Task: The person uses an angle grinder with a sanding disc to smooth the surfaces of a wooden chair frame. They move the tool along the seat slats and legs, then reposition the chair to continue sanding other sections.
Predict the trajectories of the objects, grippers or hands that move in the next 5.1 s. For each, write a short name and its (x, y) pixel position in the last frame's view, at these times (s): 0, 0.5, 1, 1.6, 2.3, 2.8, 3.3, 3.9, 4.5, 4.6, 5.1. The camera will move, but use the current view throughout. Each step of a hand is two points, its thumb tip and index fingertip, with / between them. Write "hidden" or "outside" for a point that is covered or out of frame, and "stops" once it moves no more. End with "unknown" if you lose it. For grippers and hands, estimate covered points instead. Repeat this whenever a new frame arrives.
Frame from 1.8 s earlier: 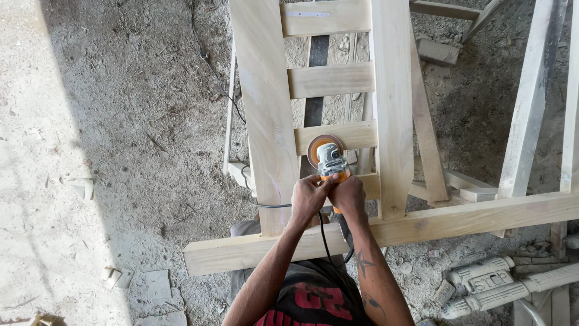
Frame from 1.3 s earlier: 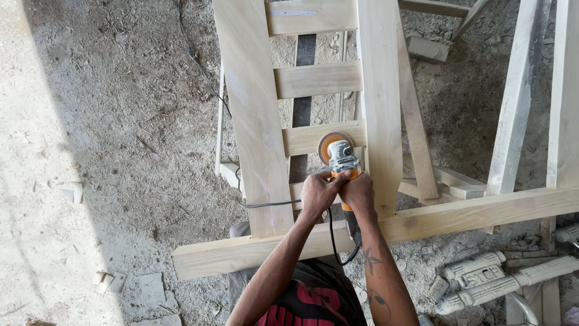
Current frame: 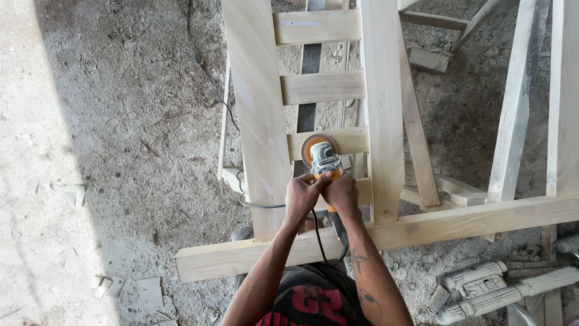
orange angle grinder with sanding disc: (327, 168) (330, 153) (307, 153) (306, 156) (314, 156) (329, 157) (327, 165) (306, 207) (346, 224) (366, 240) (348, 291)
left hand: (331, 174)/(322, 180) (332, 158)/(320, 166) (306, 157)/(299, 166) (307, 160)/(300, 171) (315, 159)/(307, 169) (330, 158)/(319, 169) (329, 171)/(315, 172) (309, 217)/(298, 218) (276, 255)/(267, 252) (264, 261)/(255, 257) (246, 257)/(239, 252)
right hand: (321, 177)/(333, 179) (323, 161)/(334, 168) (299, 161)/(312, 167) (297, 167)/(312, 170) (304, 166)/(319, 169) (318, 164)/(332, 171) (318, 176)/(328, 180) (298, 218)/(311, 214) (331, 234)/(338, 230) (346, 241)/(351, 235) (333, 287)/(336, 281)

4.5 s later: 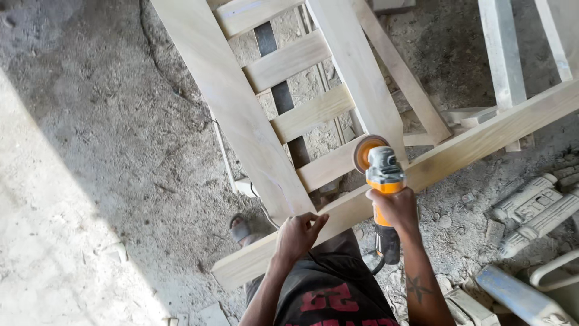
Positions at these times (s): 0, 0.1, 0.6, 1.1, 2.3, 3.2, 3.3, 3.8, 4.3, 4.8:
orange angle grinder with sanding disc: (385, 182) (407, 190) (404, 251) (393, 220) (389, 181) (402, 175) (407, 172) (423, 166) (427, 165) (405, 167)
left hand: (329, 213)/(320, 217) (320, 219)/(311, 223) (304, 217)/(297, 217) (328, 167)/(320, 164) (398, 153)/(394, 149) (423, 173)/(422, 167) (429, 172)/(428, 167) (441, 166)/(440, 161) (443, 164)/(440, 159) (420, 166)/(419, 161)
right hand: (374, 193)/(379, 191) (389, 195)/(393, 191) (389, 249)/(391, 246) (380, 211)/(383, 212) (388, 168)/(379, 175) (387, 162)/(374, 166) (394, 161)/(381, 165) (415, 158)/(399, 162) (420, 155)/(405, 159) (396, 154)/(382, 158)

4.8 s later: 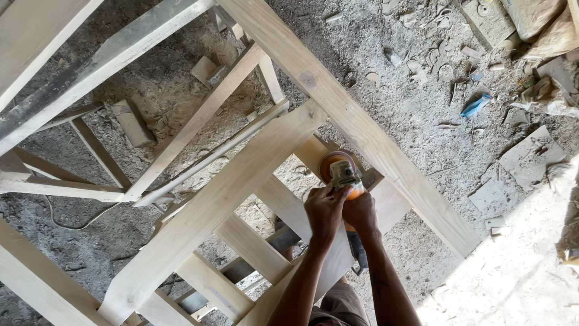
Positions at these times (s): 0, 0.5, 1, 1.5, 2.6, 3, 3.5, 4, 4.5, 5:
orange angle grinder with sanding disc: (347, 185) (333, 172) (315, 172) (337, 171) (364, 200) (366, 197) (363, 200) (329, 189) (335, 197) (313, 170)
left hand: (350, 189)/(337, 184) (333, 173)/(320, 170) (315, 176)/(304, 174) (339, 176)/(327, 172) (370, 201)/(358, 194) (370, 202)/(360, 195) (370, 203)/(358, 197) (330, 195)/(318, 189) (336, 200)/(325, 194) (314, 173)/(305, 170)
right hand: (338, 197)/(348, 201) (324, 181)/(337, 187) (308, 186)/(323, 187) (329, 182)/(341, 188) (352, 208)/(360, 214) (352, 208)/(360, 213) (350, 211)/(358, 215) (317, 202)/(329, 204) (325, 208)/(334, 212) (304, 183)/(318, 187)

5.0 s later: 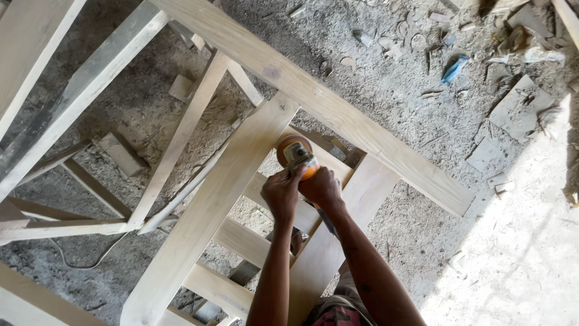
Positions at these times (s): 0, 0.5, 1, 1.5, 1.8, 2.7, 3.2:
orange angle grinder with sanding disc: (304, 165) (329, 173) (331, 174) (432, 217) (490, 234) (495, 222) (511, 229)
left hand: (303, 168)/(295, 165) (329, 174)/(320, 173) (331, 174)/(323, 174) (368, 222)/(345, 206) (373, 204)/(342, 194) (376, 210)/(359, 199) (334, 250)/(315, 244)
right hand: (297, 179)/(313, 181) (324, 185)/(335, 191) (326, 184)/(338, 188) (419, 228)/(419, 216) (476, 248)/(474, 238) (484, 239)/(487, 232) (497, 242)/(496, 233)

